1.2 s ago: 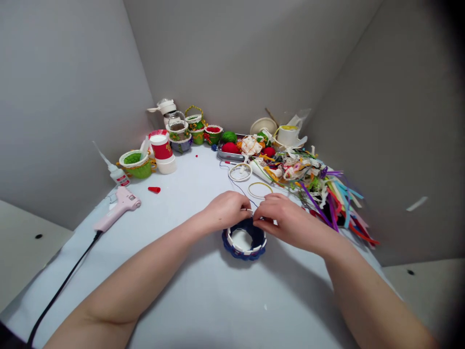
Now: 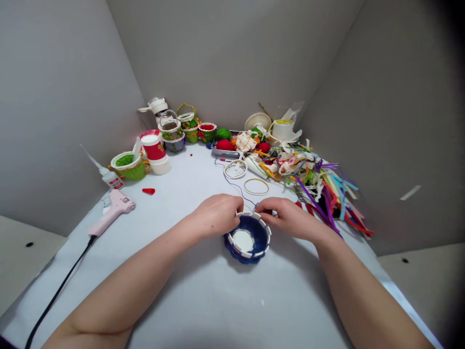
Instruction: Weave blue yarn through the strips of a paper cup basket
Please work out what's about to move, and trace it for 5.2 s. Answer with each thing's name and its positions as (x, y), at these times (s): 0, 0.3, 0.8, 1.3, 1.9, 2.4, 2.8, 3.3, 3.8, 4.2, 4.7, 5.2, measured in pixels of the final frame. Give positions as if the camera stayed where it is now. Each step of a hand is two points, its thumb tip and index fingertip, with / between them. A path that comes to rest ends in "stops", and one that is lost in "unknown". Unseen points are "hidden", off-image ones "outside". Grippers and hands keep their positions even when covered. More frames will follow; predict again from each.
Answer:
blue yarn strand: (253, 204) (257, 206) (259, 204) (256, 204) (264, 208) (257, 206) (256, 206) (257, 207) (255, 205) (258, 209) stops
left hand: (236, 216)/(239, 216) (253, 218)/(255, 215) (253, 210)/(251, 211) (251, 210)/(253, 211) (254, 212)/(253, 214) (239, 210)/(239, 215) (251, 216)/(256, 209) (255, 214)/(252, 216) stops
right hand: (259, 216)/(257, 220) (255, 217)/(254, 222) (265, 213)/(264, 217) (258, 223)/(255, 226) (272, 221)/(270, 226) (265, 216)/(264, 222) (258, 216)/(257, 221) (259, 216)/(258, 221) (258, 214)/(259, 218) (263, 227)/(258, 230) (275, 221)/(271, 224) (270, 217)/(269, 222)

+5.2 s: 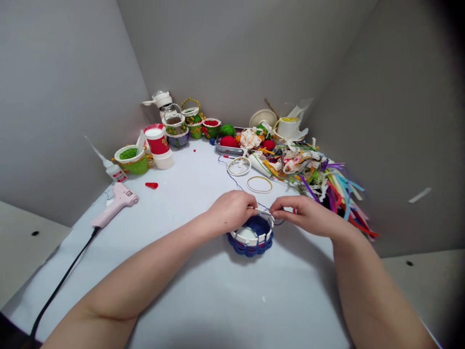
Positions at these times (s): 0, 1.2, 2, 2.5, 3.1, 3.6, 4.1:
right hand: (274, 215)/(272, 220) (269, 215)/(267, 220) (271, 213)/(269, 220) (266, 213)/(264, 219) (265, 208)/(265, 213) (274, 217)/(272, 222) (274, 218)/(273, 225)

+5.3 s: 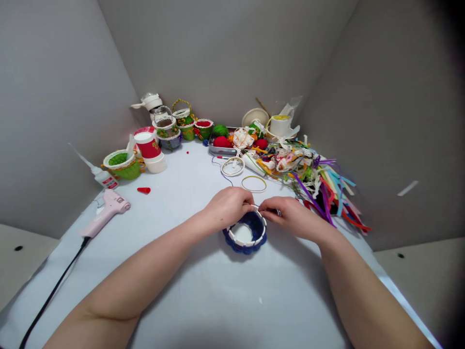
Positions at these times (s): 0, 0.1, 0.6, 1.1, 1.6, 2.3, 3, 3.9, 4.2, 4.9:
left hand: (255, 208)/(252, 209) (254, 207)/(251, 209) (252, 205)/(251, 208) (250, 205)/(251, 208) (255, 206)/(251, 209) (253, 205)/(250, 208) (242, 208)/(241, 211) (252, 206)/(255, 203) (254, 206)/(253, 208) (253, 206)/(253, 208)
right hand: (263, 214)/(260, 218) (265, 211)/(261, 215) (260, 210)/(263, 216) (259, 219)/(257, 222) (267, 223)/(265, 228) (269, 210)/(271, 216) (266, 212)/(265, 217) (260, 208)/(257, 214) (268, 208)/(266, 213) (261, 219)/(260, 224)

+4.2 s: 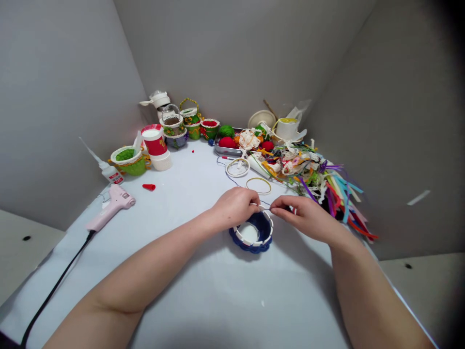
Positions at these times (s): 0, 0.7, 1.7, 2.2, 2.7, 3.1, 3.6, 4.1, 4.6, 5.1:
left hand: (259, 208)/(258, 209) (258, 207)/(258, 210) (245, 211)/(245, 214) (253, 210)/(253, 211) (261, 211)/(258, 211) (262, 208)/(257, 211) (259, 208)/(256, 212) (261, 208)/(256, 211) (253, 209)/(254, 212) (256, 213)/(260, 207)
right hand: (273, 210)/(271, 215) (266, 221)/(265, 226) (272, 215)/(270, 220) (268, 212)/(268, 218) (272, 216)/(271, 221) (268, 211)/(267, 217) (267, 221)/(259, 223) (281, 218)/(276, 220) (275, 222)/(273, 228) (268, 217)/(265, 221)

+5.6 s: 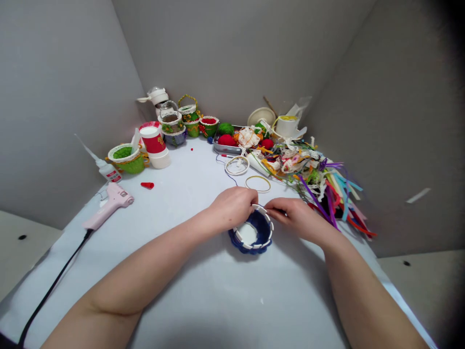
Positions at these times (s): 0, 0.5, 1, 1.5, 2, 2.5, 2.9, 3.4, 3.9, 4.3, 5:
blue yarn strand: (262, 207) (265, 206) (265, 205) (264, 203) (272, 202) (265, 202) (265, 206) (270, 202) (272, 205) (266, 205) (275, 206)
left hand: (252, 207)/(254, 208) (260, 208)/(259, 209) (260, 208)/(260, 210) (258, 207)/(259, 210) (261, 207)/(259, 210) (248, 206)/(248, 210) (258, 210)/(261, 206) (255, 208)/(255, 209) (267, 211)/(265, 212) (262, 208)/(264, 211) (267, 211)/(263, 211)
right hand: (269, 212)/(264, 216) (273, 214)/(269, 219) (270, 212)/(270, 217) (267, 220)/(264, 224) (283, 218)/(283, 224) (275, 215)/(273, 220) (269, 215)/(272, 224) (279, 216)/(275, 219) (280, 217)/(277, 221) (269, 214)/(269, 217) (286, 224)/(282, 228)

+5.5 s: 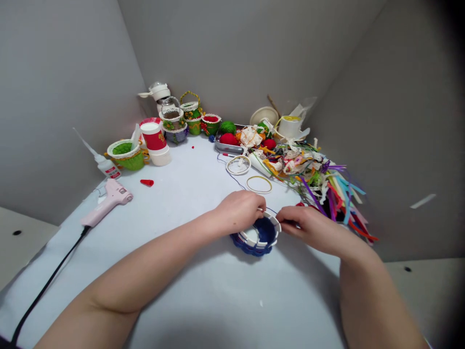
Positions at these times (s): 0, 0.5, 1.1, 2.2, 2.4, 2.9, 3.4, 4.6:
left hand: (263, 213)/(262, 215) (250, 209)/(247, 212) (259, 209)/(259, 212) (268, 213)/(264, 214) (269, 213)/(263, 214) (267, 212)/(263, 217) (273, 215)/(263, 216) (263, 216)/(264, 216)
right hand: (281, 226)/(281, 233) (276, 216)/(272, 221) (271, 215)/(268, 218) (280, 218)/(276, 223) (284, 216)/(281, 222) (270, 219)/(271, 221) (291, 224)/(292, 228) (272, 215)/(271, 220)

